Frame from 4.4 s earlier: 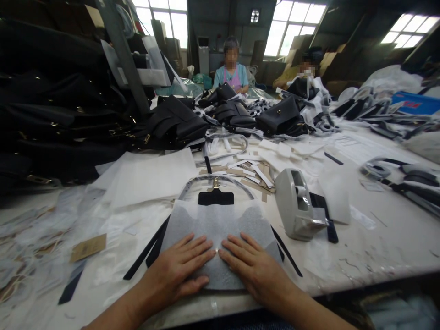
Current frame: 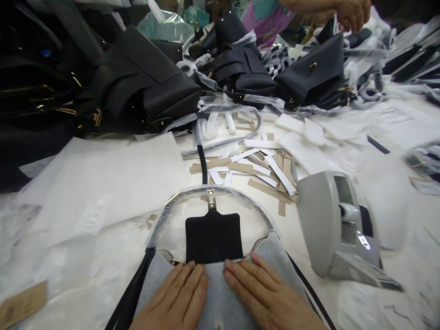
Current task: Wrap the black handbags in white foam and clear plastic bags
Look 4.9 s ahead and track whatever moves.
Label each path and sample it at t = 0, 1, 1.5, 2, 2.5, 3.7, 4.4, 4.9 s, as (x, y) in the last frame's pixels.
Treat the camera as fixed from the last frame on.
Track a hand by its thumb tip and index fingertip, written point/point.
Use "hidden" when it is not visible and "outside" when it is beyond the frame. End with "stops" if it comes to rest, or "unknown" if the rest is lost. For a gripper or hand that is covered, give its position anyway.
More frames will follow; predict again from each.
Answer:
black handbag with gold clasp: (216, 289) (218, 319) (212, 304) (209, 325) (214, 321) (218, 321) (221, 325) (222, 323)
thin translucent white wrapping sheet: (217, 299) outside outside outside outside outside stops
right hand: (237, 315)/(225, 276) outside/(224, 304) (233, 267)/(227, 235) (224, 312)/(207, 298) (231, 316)/(206, 319) (239, 313)/(208, 311) outside/(209, 317) outside/(215, 320)

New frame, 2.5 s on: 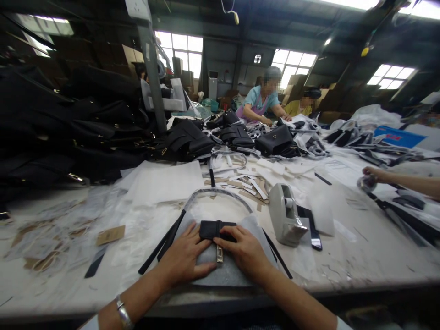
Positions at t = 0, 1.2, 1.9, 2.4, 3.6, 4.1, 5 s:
left hand: (214, 268)/(218, 241) (212, 266)/(223, 260) (214, 258)/(221, 252) (218, 254)/(224, 248) (219, 242)/(219, 244) (218, 242)/(218, 248) (222, 260)/(221, 267)
right hand: (226, 244)/(213, 239) (230, 244)/(214, 238) (219, 267)/(215, 238) stops

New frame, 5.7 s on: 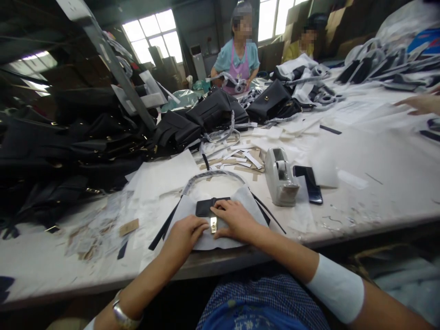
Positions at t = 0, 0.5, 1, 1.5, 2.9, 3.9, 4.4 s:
left hand: (207, 226)/(209, 227) (216, 228)/(216, 233) (217, 225)/(215, 230) (216, 216)/(210, 212) (131, 321)/(137, 307) (202, 242)/(214, 229) (201, 240)/(214, 228)
right hand: (214, 239)/(209, 210) (214, 236)/(208, 210) (213, 238)/(209, 216) (214, 240)/(209, 216) (216, 234)/(208, 216) (214, 234)/(210, 218) (215, 225)/(215, 228)

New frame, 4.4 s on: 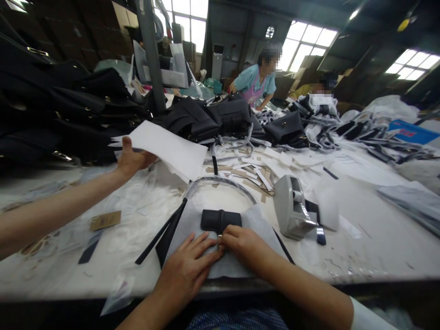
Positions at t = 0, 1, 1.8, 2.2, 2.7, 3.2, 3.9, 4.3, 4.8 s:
black handbag with gold clasp: (221, 235) (221, 235) (222, 233) (221, 222) (221, 222) (221, 232) stops
white rectangular foam pad: hidden hidden hidden (301, 160) (293, 150) (302, 245) (256, 249) (237, 238) (235, 242)
left hand: (205, 260)/(225, 250) (204, 261)/(225, 251) (221, 267)/(234, 260) unknown
right hand: (223, 245)/(221, 247) (224, 247)/(225, 243) (241, 255)/(232, 232) (276, 169)/(271, 168) (290, 148)/(288, 145) (254, 201)/(244, 182) (267, 271)/(248, 240) (259, 243)/(237, 232) (244, 253)/(223, 238)

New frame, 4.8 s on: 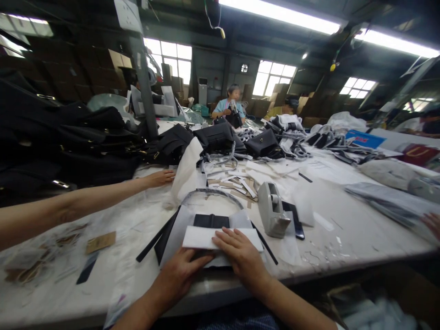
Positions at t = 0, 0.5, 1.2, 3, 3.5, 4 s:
white foam roll: hidden hidden hidden outside outside (315, 268)
right hand: (232, 252)/(213, 240) (219, 263)/(205, 247) (200, 259)/(196, 249) (379, 309)/(379, 309) (404, 329)/outside (353, 304)/(341, 281)

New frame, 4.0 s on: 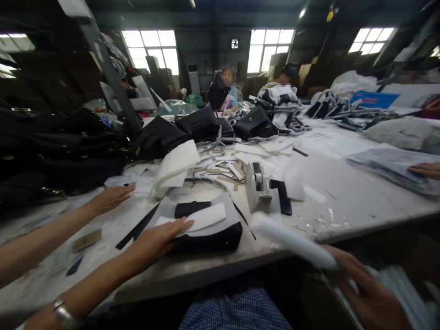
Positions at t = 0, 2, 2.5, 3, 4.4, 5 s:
left hand: (177, 240)/(191, 222) (191, 250)/(194, 225) (180, 240)/(195, 226) (191, 240)/(199, 225) unknown

